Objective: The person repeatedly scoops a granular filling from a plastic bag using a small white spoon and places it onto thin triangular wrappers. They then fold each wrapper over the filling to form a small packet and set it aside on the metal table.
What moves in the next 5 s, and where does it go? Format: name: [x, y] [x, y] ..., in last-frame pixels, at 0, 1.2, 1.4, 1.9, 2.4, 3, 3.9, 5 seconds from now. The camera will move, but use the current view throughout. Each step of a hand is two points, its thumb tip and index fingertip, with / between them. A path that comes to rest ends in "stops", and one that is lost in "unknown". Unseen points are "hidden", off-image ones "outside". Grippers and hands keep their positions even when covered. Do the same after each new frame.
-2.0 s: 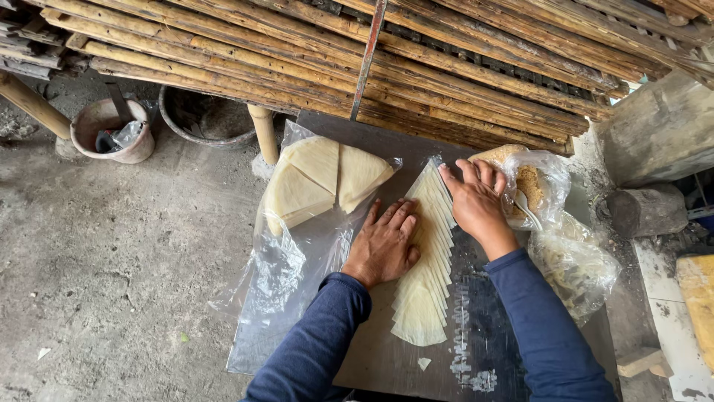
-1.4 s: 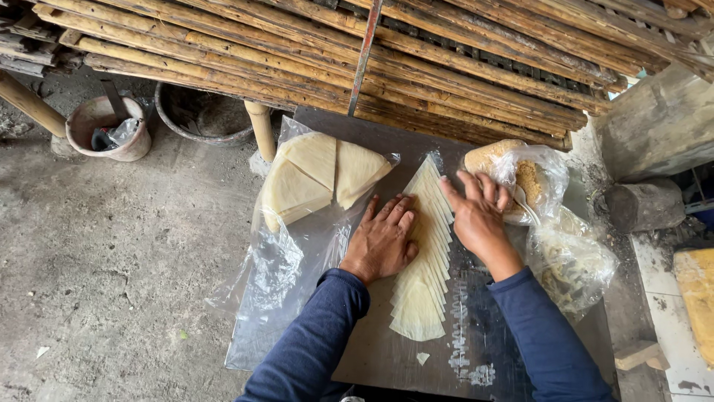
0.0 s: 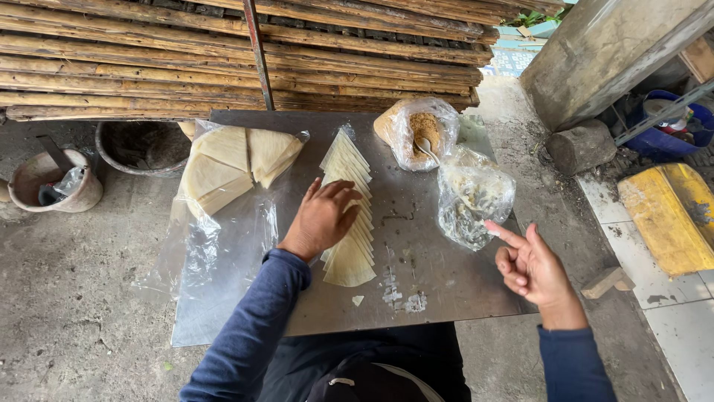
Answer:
small white plastic spoon: [428, 151] [428, 151] [428, 151] [428, 151] [428, 151] [435, 156] [439, 154] [372, 264]
left hand: [354, 207]/[356, 196] [346, 210]/[351, 201] [335, 207]/[338, 194] [315, 233]/[317, 219] [333, 285]/[334, 273] [339, 286]/[325, 275] [335, 279]/[330, 275] [326, 284]/[320, 274]
right hand: [535, 225]/[490, 226] [493, 252]/[506, 224] [495, 258]/[506, 231] [461, 250]/[464, 226] [365, 295]/[364, 265] [439, 166]/[447, 153] [458, 157]/[455, 155] [407, 268]/[401, 264]

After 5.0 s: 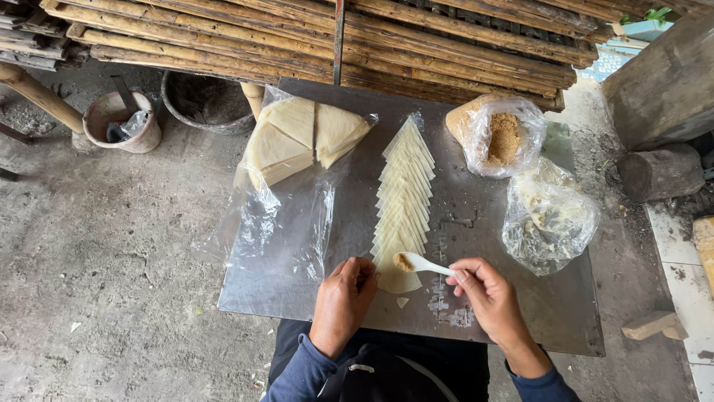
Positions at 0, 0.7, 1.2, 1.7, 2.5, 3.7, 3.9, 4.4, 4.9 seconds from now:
small white plastic spoon: [423, 265] [412, 279] [418, 281] [530, 177] [504, 157] stops
left hand: [373, 278]/[368, 267] [375, 276]/[371, 267] [375, 273]/[371, 269] [375, 277]/[371, 269] [385, 284]/[382, 276] [387, 288]/[388, 275] [383, 290]/[392, 276] [377, 295]/[393, 276] [393, 296]/[391, 278]
right hand: [458, 275]/[451, 269] [446, 304]/[438, 292] [453, 308]/[447, 297] [560, 206]/[558, 206] [426, 294]/[421, 278] [401, 288]/[401, 276] [405, 294]/[401, 281] [408, 297]/[400, 281] [406, 288]/[401, 279]

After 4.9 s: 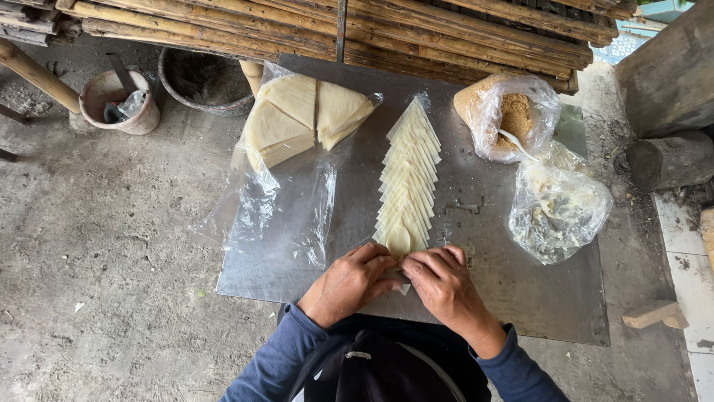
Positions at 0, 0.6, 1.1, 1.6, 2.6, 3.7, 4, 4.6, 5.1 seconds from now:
thin triangular wrapper: [398, 257] [402, 256] [402, 256] [401, 257] [398, 253] [402, 247] [402, 245] [402, 242] [405, 236]
left hand: [396, 281]/[394, 262] [394, 262]/[394, 256] [393, 256]/[391, 250] [393, 263]/[389, 254] [397, 257]/[389, 247] [395, 247]/[391, 240] [395, 243]/[388, 237] [392, 240]/[389, 232] [399, 230]/[392, 223]
right hand: [409, 273]/[404, 263] [410, 265]/[409, 256] [403, 274]/[404, 263] [405, 275]/[409, 262] [404, 265]/[407, 257] [409, 255]/[410, 247] [411, 251]/[409, 240] [413, 250]/[412, 236] [416, 250]/[415, 235]

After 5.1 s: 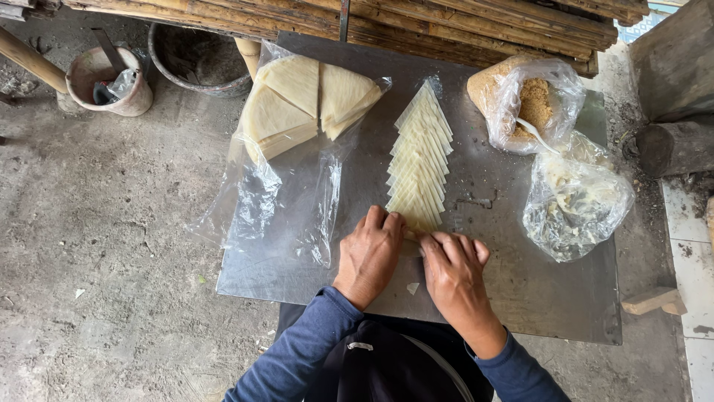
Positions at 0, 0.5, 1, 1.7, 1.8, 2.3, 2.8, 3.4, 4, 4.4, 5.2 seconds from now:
thin triangular wrapper: [411, 234] [413, 222] [414, 219] [431, 262] [432, 270] [443, 346] hidden hidden hidden hidden hidden
thin triangular wrapper: hidden hidden [415, 240] [415, 240] [415, 240] [415, 240] [415, 240] [415, 240] [417, 226] [420, 227] [453, 232]
left hand: [403, 228]/[396, 220] [395, 214]/[400, 186] [383, 208]/[383, 192] [431, 269]/[426, 253] [429, 275]/[422, 261] [437, 348]/[429, 339] [388, 254]/[376, 240] [393, 237]/[381, 233] [401, 232]/[390, 226] [395, 235]/[394, 220] [404, 253]/[399, 240]
right hand: [421, 249]/[421, 233] [419, 242]/[425, 210] [423, 229]/[426, 217] [438, 268]/[432, 257] [441, 278]/[439, 262] [448, 349]/[453, 337] [417, 272]/[420, 268] [419, 368]/[416, 370] [417, 238]/[418, 223] [428, 221]/[427, 214] [461, 245]/[459, 228]

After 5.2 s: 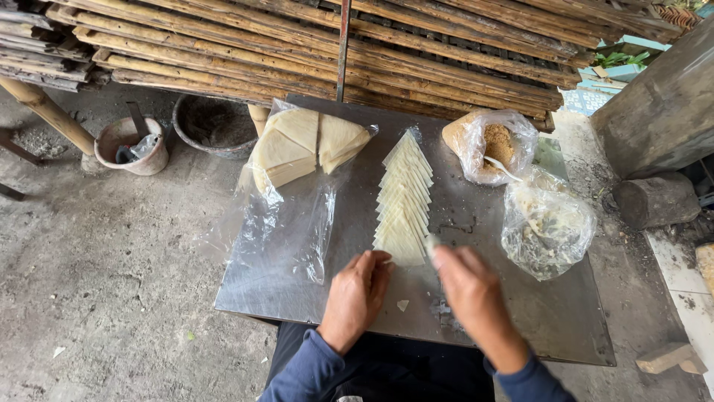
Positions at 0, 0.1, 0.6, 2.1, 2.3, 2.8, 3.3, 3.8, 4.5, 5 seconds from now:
small white plastic spoon: [499, 165] [499, 165] [499, 165] [509, 156] [516, 163] [442, 278] [427, 288] [422, 289] [495, 233] [496, 151]
thin triangular wrapper: [431, 246] [416, 267] [415, 277] [416, 286] stops
left hand: [388, 265]/[384, 254] [393, 271]/[388, 261] [397, 285]/[389, 272] stops
right hand: [441, 261]/[438, 246] [417, 294]/[413, 275] [414, 302]/[415, 282] [530, 166]/[526, 164] [536, 177]/[533, 172] [476, 292]/[467, 284] [462, 312]/[455, 296] [457, 314]/[451, 301] [530, 259]/[529, 250] [491, 203]/[489, 180]

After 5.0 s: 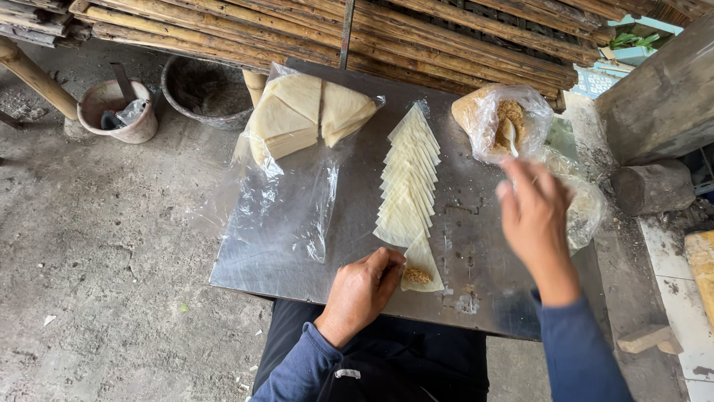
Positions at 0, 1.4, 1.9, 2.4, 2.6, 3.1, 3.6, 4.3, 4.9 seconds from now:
thin triangular wrapper: [421, 270] [423, 266] [423, 267] [425, 265] [425, 264] [424, 262] [423, 261] [422, 258] [419, 255]
left hand: [401, 269]/[398, 261] [413, 280]/[412, 272] [414, 290]/[417, 274] [417, 280]/[416, 269] [416, 284]/[418, 270] [420, 257]/[419, 253] [420, 263]/[420, 256] [418, 260]/[415, 252] [410, 254]/[406, 243]
right hand: [504, 189]/[504, 165] [429, 284]/[431, 269] [429, 300]/[427, 281] [429, 288]/[428, 272] [432, 277]/[430, 266] [432, 266]/[433, 256] [427, 272]/[429, 264] [427, 268]/[427, 256] [425, 267]/[427, 252]

